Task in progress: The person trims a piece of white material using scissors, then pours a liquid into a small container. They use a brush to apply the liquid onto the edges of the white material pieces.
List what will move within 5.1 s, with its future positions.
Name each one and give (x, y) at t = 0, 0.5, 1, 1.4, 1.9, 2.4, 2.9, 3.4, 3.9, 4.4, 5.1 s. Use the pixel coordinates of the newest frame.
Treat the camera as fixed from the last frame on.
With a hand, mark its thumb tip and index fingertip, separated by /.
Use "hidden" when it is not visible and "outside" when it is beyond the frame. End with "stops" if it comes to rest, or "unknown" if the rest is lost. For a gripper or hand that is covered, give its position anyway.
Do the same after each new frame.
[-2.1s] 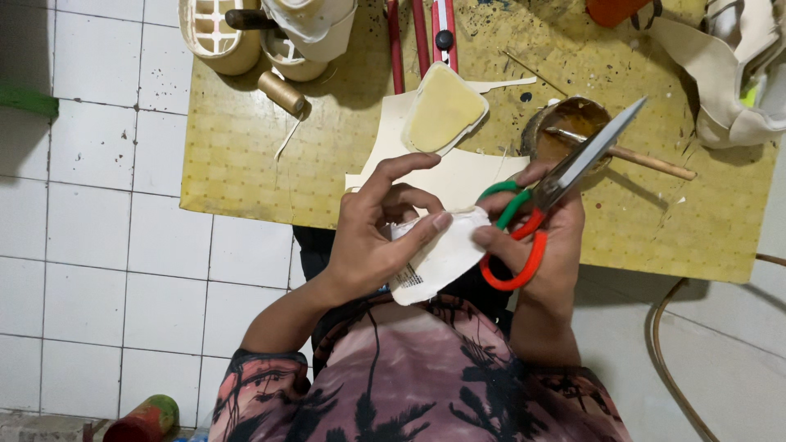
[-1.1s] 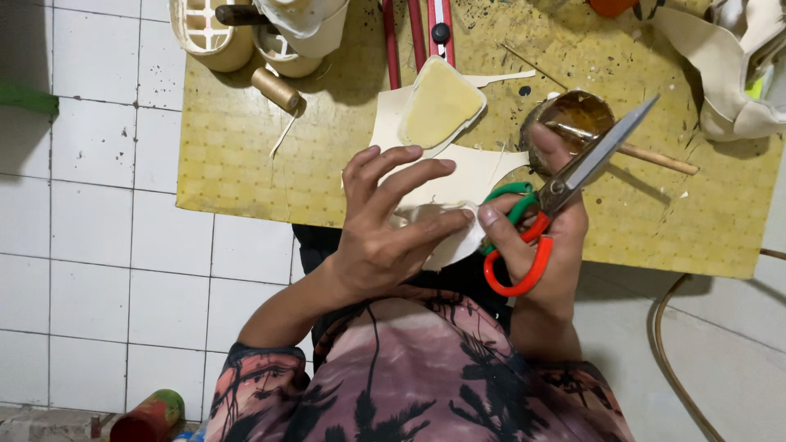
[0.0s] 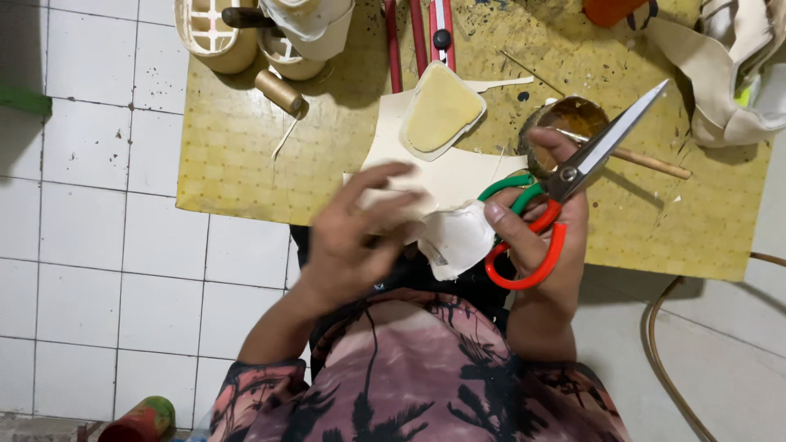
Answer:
scissors with red and green handles: (561, 184) (552, 193) (523, 252) (527, 249) (517, 251) (517, 250) (517, 250) (548, 227) (610, 223) (554, 242) (553, 218)
white shoe tongue with printed label: (454, 239) (460, 243) (445, 242) (446, 242) (444, 248) (449, 252) (457, 254) (464, 283) (456, 246) (456, 228) (443, 235)
left hand: (414, 219)/(420, 198) (450, 208)/(447, 211) (430, 196)/(425, 199) (427, 196)/(429, 197) (428, 203)/(426, 205) (438, 209)/(434, 210) (453, 215)/(451, 213) (479, 263)/(463, 250) (385, 196)/(401, 151) (442, 215)/(399, 145) (436, 218)/(398, 151)
right hand: (488, 204)/(532, 136) (485, 215)/(524, 151) (488, 267)/(520, 223) (493, 258)/(528, 215) (486, 262)/(518, 217) (484, 265)/(514, 216) (483, 272)/(511, 222) (481, 248)/(515, 225) (522, 217)/(574, 199) (493, 223)/(567, 206) (502, 203)/(562, 167)

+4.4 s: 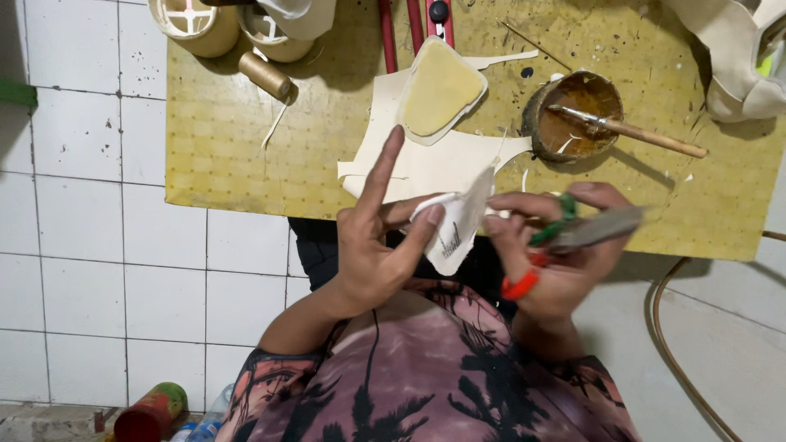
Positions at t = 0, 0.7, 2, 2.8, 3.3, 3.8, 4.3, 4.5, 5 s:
scissors with red and green handles: (559, 236) (557, 211) (515, 190) (541, 173) (523, 188) (506, 226) (507, 217) (552, 220) (554, 212)
white shoe tongue with printed label: (454, 223) (441, 231) (438, 209) (443, 206) (442, 207) (430, 179) (431, 180) (435, 181) (467, 227)
left hand: (439, 209)/(391, 136) (432, 213)/(390, 142) (431, 213)/(389, 132) (432, 208)/(392, 132) (435, 210)/(396, 132) (414, 183)/(355, 120) (411, 179)/(350, 112) (411, 181)/(356, 116) (461, 218)/(449, 154)
right hand: (494, 216)/(573, 198) (503, 195)/(567, 155) (453, 203)/(511, 126) (477, 182)/(524, 121) (459, 190)/(524, 131) (456, 209)/(517, 159) (461, 196)/(498, 163) (502, 211)/(533, 187) (489, 202)/(503, 188)

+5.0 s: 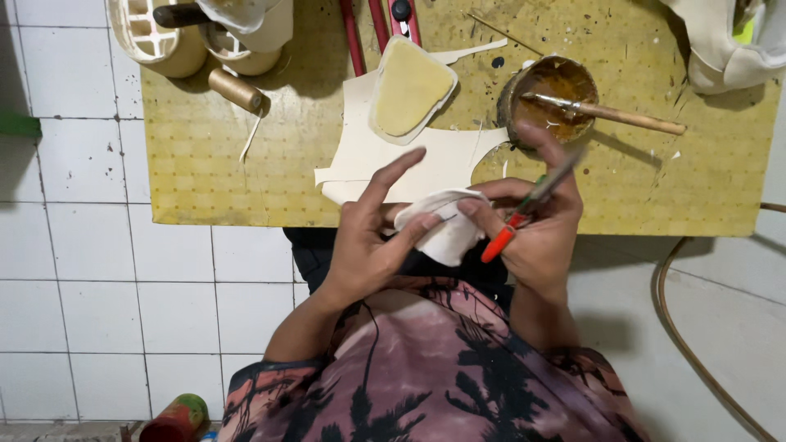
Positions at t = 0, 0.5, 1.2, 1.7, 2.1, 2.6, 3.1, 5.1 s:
scissors with red and green handles: (531, 203) (525, 209) (488, 247) (471, 248) (507, 215) (688, 190) (635, 150) (640, 94)
white shoe tongue with printed label: (445, 225) (437, 212) (414, 197) (402, 191) (404, 197) (348, 190) (343, 167) (325, 163)
shoe tongue with yellow foam padding: (411, 90) (411, 90) (411, 90) (411, 90) (411, 90) (411, 90) (411, 90) (400, 119)
left hand: (437, 216)/(420, 153) (408, 201)/(411, 200) (416, 217)/(414, 208) (413, 218)/(413, 209) (404, 209)/(402, 215) (325, 155)/(310, 142) (366, 124)/(370, 100) (379, 119)/(377, 115)
right hand: (465, 197)/(479, 182) (463, 194)/(478, 191) (433, 232)/(540, 167) (427, 230)/(517, 179) (453, 211)/(520, 177) (661, 186)/(742, 130) (626, 170)/(644, 148) unknown

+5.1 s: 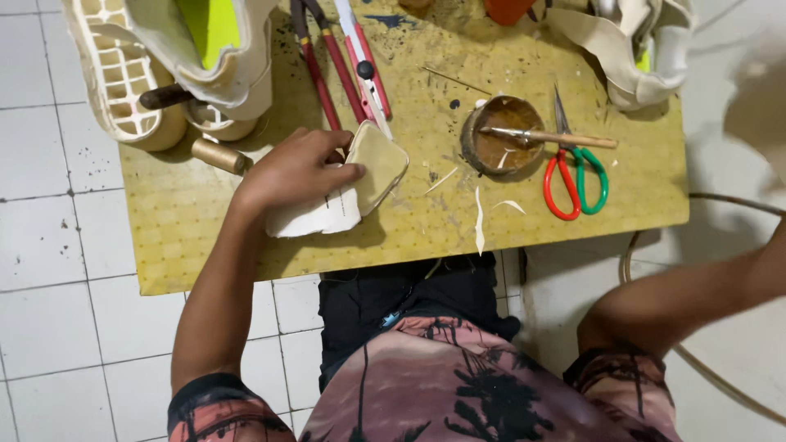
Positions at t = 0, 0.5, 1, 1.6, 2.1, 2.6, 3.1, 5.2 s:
white shoe tongue with printed label: (314, 214) (336, 205) (326, 194) stops
shoe tongue with yellow foam padding: (378, 166) (374, 149) stops
cream leather sheet: hidden (629, 137) (645, 116) stops
wooden-handled brush: (548, 136) (548, 136) (524, 140) (702, 81) (692, 70) (676, 51) (640, 139) hidden
small round glue can: (502, 136) (502, 136) (507, 134) (490, 119) (477, 96) (540, 59) stops
plastic bottle of amber liquid with blue label: (508, 10) (508, 10) (508, 10) (508, 10) outside (557, 96) (452, 137) (346, 128)
red bottle cap: hidden hidden hidden hidden hidden (658, 23) (576, 89) hidden
left hand: (360, 168)/(356, 164) (365, 169)/(336, 151) (495, 200)/(499, 83) (486, 172)/(472, 67) (483, 153)/(468, 57) (566, 144)/(584, 7) (475, 187)/(520, 112) (397, 140)/(423, 83)

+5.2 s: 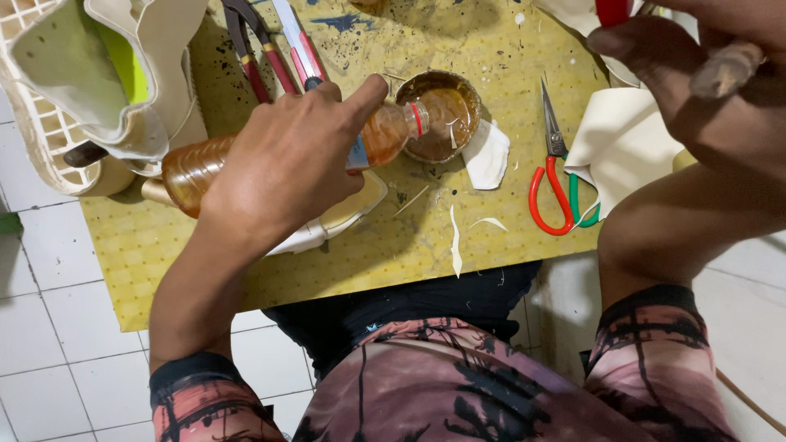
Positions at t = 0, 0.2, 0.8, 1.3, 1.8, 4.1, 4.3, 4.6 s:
wooden-handled brush: hidden (718, 73) (714, 63) (554, 97) (484, 73) hidden hidden (538, 63)
plastic bottle of amber liquid with blue label: (295, 153) (295, 154) (334, 131) (368, 115) (397, 98) (388, 3) stops
red bottle cap: hidden (607, 13) (585, 21) (475, 84) (479, 40) hidden hidden hidden
left hand: (340, 172)/(361, 108) (342, 173)/(363, 104) (345, 161)/(377, 98) (375, 163)/(399, 67) (412, 143)/(412, 49) (325, 113)/(330, 121) (294, 167)/(297, 154) (325, 179)/(316, 154)

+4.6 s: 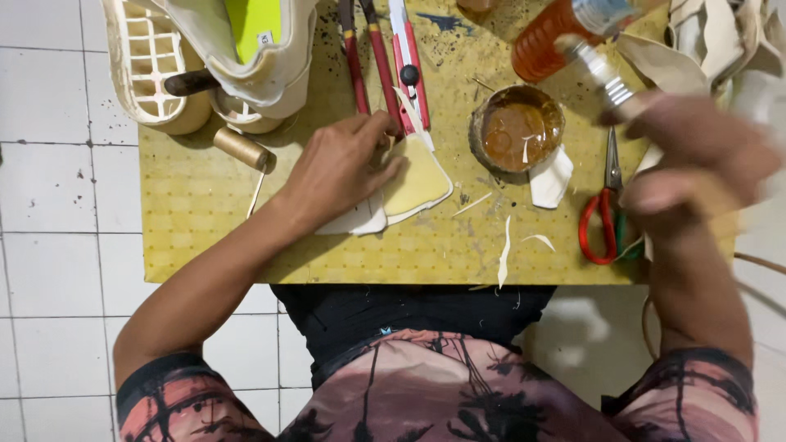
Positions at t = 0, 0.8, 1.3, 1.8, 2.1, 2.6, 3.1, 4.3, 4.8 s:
shoe tongue with yellow foam padding: (415, 179) (443, 172) (447, 172) (436, 185) (438, 191) (453, 197) (446, 201) (451, 192) (437, 191)
wooden-handled brush: (632, 108) (523, 115) (527, 130) (514, 145) (514, 151) (533, 149) (526, 152) (547, 147) (543, 127)
left hand: (391, 163)/(391, 137) (418, 163)/(405, 120) (414, 173)/(413, 159) (405, 157)/(409, 157) (398, 164)/(398, 161) (413, 190)/(404, 162) (399, 166)/(404, 169) (423, 183)/(405, 193) (428, 190)/(421, 189)
right hand: (595, 210)/(606, 166) (449, 177)/(490, 165) (460, 169)/(506, 162) (452, 186)/(495, 185) (462, 189)/(504, 188) (484, 191)/(531, 185) (469, 193)/(513, 188) (487, 172)/(531, 175) (504, 148)/(525, 169)

